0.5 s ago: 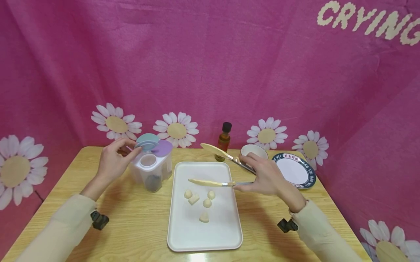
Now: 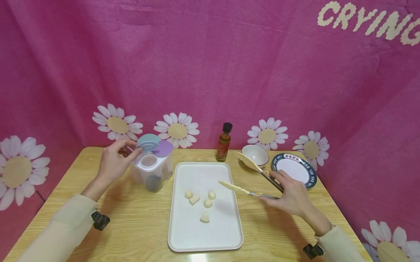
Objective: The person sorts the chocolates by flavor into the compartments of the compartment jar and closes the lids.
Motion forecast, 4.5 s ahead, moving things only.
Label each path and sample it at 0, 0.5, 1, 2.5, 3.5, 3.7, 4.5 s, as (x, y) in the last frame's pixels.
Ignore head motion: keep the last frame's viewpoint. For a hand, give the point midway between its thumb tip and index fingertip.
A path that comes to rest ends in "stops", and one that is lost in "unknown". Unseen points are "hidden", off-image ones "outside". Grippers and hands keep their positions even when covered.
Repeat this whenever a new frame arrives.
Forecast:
yellow-tipped metal tongs: (259, 183) (274, 199) (275, 198) (278, 202) stops
light blue flip lid: (147, 145) (147, 145) (146, 145) (147, 145) (147, 147) (147, 147) (147, 155)
left hand: (146, 147) (146, 147) (146, 147) (146, 148) (147, 149) (146, 149) (148, 158)
right hand: (264, 184) (280, 197) (280, 198) (234, 177) (165, 149) (160, 148) (159, 157)

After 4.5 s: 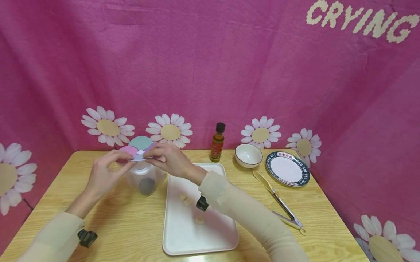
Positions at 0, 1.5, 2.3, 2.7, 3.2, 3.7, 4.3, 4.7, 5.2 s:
light blue flip lid: (138, 158) (139, 163) (140, 165) (134, 165) (126, 157) (127, 155) (128, 152) stops
purple flip lid: (152, 147) (152, 147) (155, 152) (152, 155) (144, 160) (143, 161) (140, 161) stops
left hand: (140, 160) (142, 172) (155, 165) (148, 167) (131, 166) (134, 165) (136, 165) (140, 169) (143, 168)
right hand: (151, 159) (152, 169) (157, 153) (158, 156) (157, 163) (156, 162) (152, 165) stops

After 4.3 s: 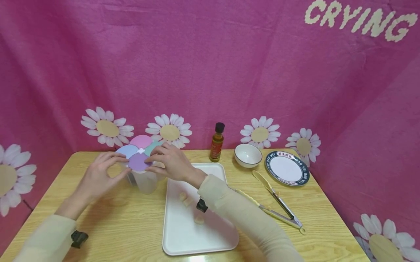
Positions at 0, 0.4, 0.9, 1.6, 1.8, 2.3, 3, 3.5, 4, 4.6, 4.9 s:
purple flip lid: (139, 162) (139, 162) (139, 162) (138, 160) (138, 158) (137, 152) (139, 147) stops
left hand: (135, 165) (140, 169) (142, 168) (141, 164) (140, 162) (135, 153) (138, 147) stops
right hand: (152, 165) (153, 165) (152, 166) (151, 163) (151, 159) (151, 150) (153, 145) (192, 159) (248, 178) (270, 197) (273, 203)

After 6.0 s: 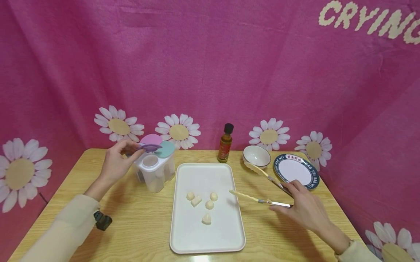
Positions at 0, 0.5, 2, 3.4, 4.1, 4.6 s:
yellow-tipped metal tongs: (267, 191) (253, 197) (238, 197) (192, 165) (186, 162) (222, 174)
round white chocolate: (213, 196) (213, 196) (212, 191) (157, 159) (158, 181) (158, 181)
right hand: (275, 194) (263, 198) (249, 199) (203, 167) (200, 165) (231, 177)

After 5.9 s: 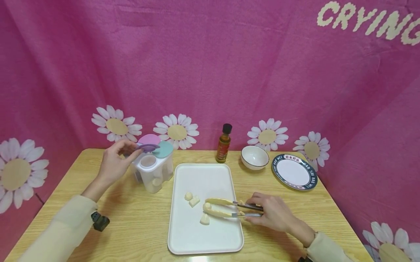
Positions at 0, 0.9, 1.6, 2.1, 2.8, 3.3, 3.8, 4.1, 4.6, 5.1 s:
yellow-tipped metal tongs: (236, 209) (226, 191) (195, 163) (179, 158) (186, 160) (217, 179) (236, 205) (237, 217) (237, 222) (236, 222)
round white chocolate: (207, 206) (195, 185) (164, 160) (149, 156) hidden hidden hidden hidden hidden hidden
right hand: (245, 209) (238, 192) (209, 166) (193, 159) (201, 162) (230, 179) (248, 204) (248, 215) (247, 219) (247, 220)

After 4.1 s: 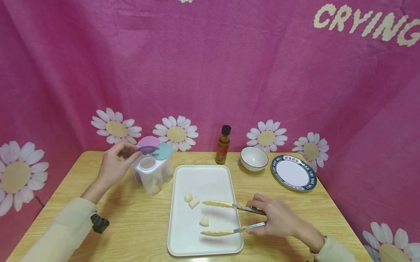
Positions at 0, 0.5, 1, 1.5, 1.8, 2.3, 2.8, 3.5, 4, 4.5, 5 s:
yellow-tipped metal tongs: (236, 218) (236, 223) (236, 223) (228, 210) (218, 192) (194, 166) (184, 158) (188, 160) (213, 178) (221, 195) (223, 201)
heart-shaped white chocolate: (204, 221) (204, 221) (204, 221) (194, 208) (183, 189) (159, 163) (151, 157) hidden hidden hidden hidden
right hand: (248, 216) (246, 221) (246, 221) (240, 209) (230, 192) (209, 168) (198, 160) (203, 162) (225, 178) (233, 194) (233, 199)

